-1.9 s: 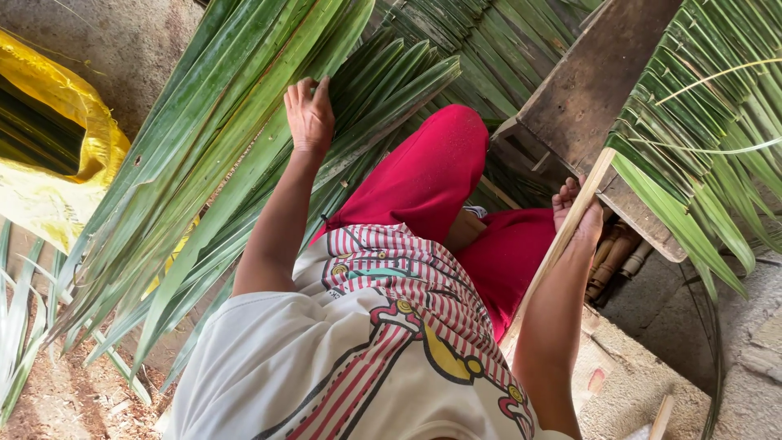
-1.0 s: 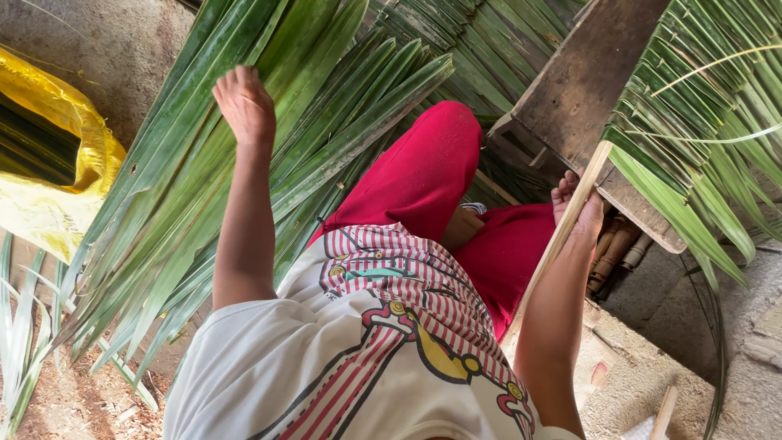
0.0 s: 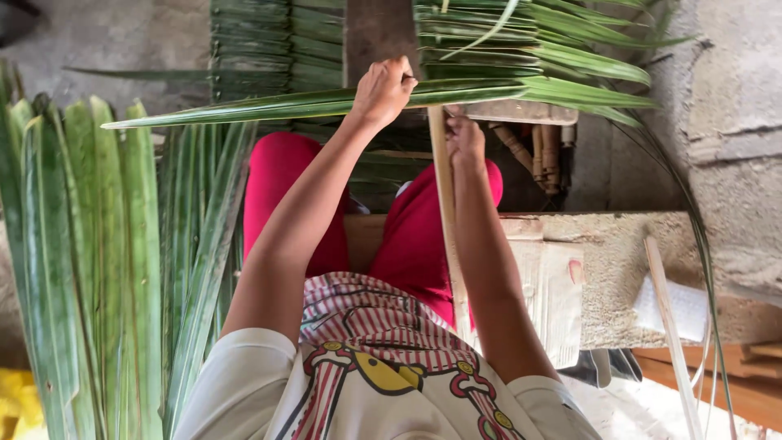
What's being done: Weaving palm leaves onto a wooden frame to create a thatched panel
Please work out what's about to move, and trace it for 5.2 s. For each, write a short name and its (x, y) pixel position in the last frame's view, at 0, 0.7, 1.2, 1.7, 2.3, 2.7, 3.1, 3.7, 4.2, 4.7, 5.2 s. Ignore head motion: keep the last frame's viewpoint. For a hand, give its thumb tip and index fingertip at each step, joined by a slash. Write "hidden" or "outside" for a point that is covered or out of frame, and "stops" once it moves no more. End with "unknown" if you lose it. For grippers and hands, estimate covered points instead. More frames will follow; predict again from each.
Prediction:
long green palm leaf: (336, 103) (361, 100) (361, 109) (447, 99) (463, 98) (462, 104) (459, 92) (464, 94) (467, 90) stops
left hand: (412, 81)/(407, 75) (426, 83)/(412, 79) (412, 100)/(401, 106) (428, 95)/(420, 111) (433, 90)/(422, 97) (426, 96)/(422, 84) (416, 93)/(409, 67) (423, 69)/(394, 88) (426, 75)/(422, 94) (427, 73)/(407, 89) (428, 77)/(405, 90)
right hand: (448, 119)/(448, 110) (448, 90)/(452, 101) (448, 90)/(449, 103) (446, 96)/(445, 107) (492, 76)/(469, 108) (476, 98)/(477, 117) (478, 80)/(473, 97) (481, 80)/(480, 97) (478, 78)/(469, 92) stops

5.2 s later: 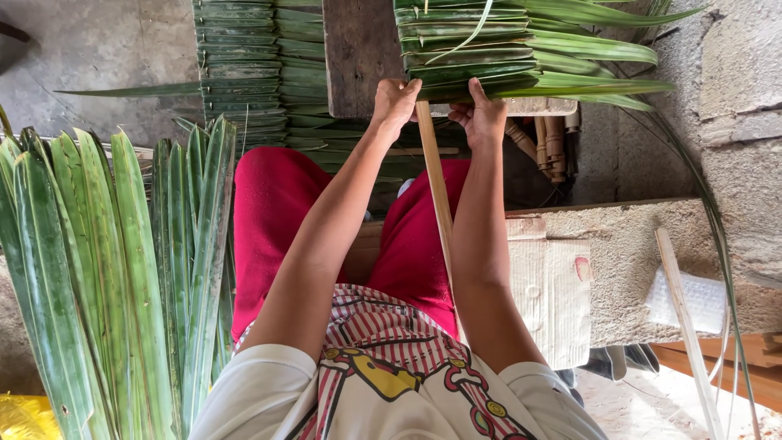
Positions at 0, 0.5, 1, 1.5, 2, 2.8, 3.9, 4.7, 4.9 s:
long green palm leaf: (467, 89) (471, 93) (478, 96) (473, 96) (483, 89) (479, 93) (501, 94) stops
long green palm leaf: (139, 264) (139, 264) (139, 264) (139, 264) (139, 264) (139, 264) (139, 264) (156, 329) (156, 331)
thin pale stitching strip: (487, 6) (487, 6) outside outside outside outside outside stops
palm thatch panel on a wooden stick: (479, 49) (483, 42) (482, 37) (481, 39) (483, 37) (478, 38) (474, 18) (453, 22) (453, 21)
left hand: (422, 79)/(399, 96) (420, 80)/(405, 99) (425, 8)/outside outside (428, 65)/(422, 70) (423, 78)/(420, 82) (138, 253)/(124, 245) (174, 282)/(161, 284) (173, 290)/(159, 292)
right hand: (469, 78)/(464, 86) (440, 71)/(438, 91) (438, 77)/(454, 94) (437, 73)/(449, 85) (440, 74)/(448, 75) (436, 79)/(442, 83) (448, 93)/(427, 112) (439, 116)/(435, 114) (438, 116)/(430, 116)

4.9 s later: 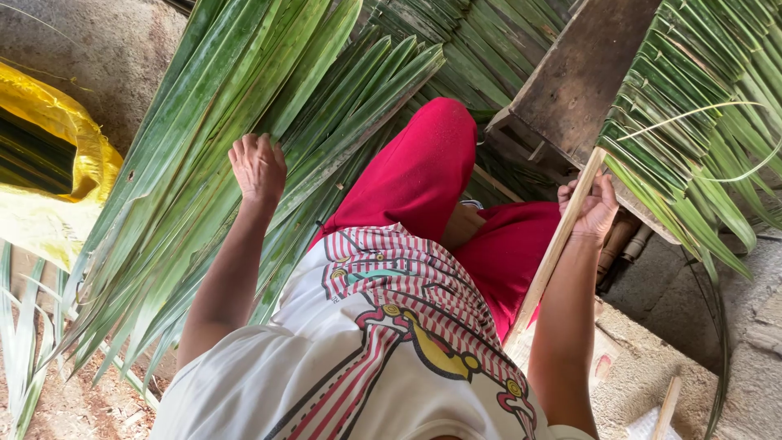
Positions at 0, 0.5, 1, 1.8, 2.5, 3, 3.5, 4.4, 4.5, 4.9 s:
long green palm leaf: (242, 171) (227, 140) (461, 86) (511, 117) (504, 141) (619, 202) (621, 201) (613, 198) (615, 198) (624, 191)
palm thatch panel on a wooden stick: (688, 114) (683, 118) (672, 149) (673, 166) (646, 164) (661, 165) (663, 165) (654, 151) stops
left hand: (278, 148)/(268, 142) (242, 92)/(243, 97) (551, 121)/(550, 131) (572, 138)/(571, 139) (593, 172)/(554, 171) (584, 169)/(563, 169) (588, 168)/(574, 172) (578, 170)/(584, 148) (582, 165)/(588, 143) (587, 165)/(592, 142)
right hand: (606, 173)/(595, 168) (597, 173)/(586, 174) (582, 190)/(572, 184) (621, 177)/(598, 185) (591, 176)/(581, 189) (607, 178)/(588, 194) (677, 205)/(607, 208) (626, 206)/(605, 219) (627, 203)/(606, 216) (636, 190)/(612, 201)

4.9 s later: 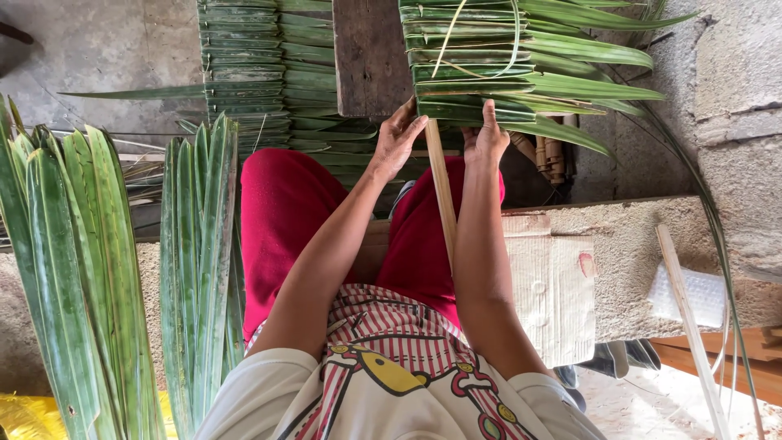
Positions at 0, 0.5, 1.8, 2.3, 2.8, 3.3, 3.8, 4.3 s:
left hand: (428, 116)/(420, 91) (422, 120)/(413, 100) (413, 112)/(432, 127) (413, 112)/(435, 129) (413, 113)/(433, 128) (412, 113)/(430, 129) (408, 111)/(427, 126) (422, 82)/(405, 102)

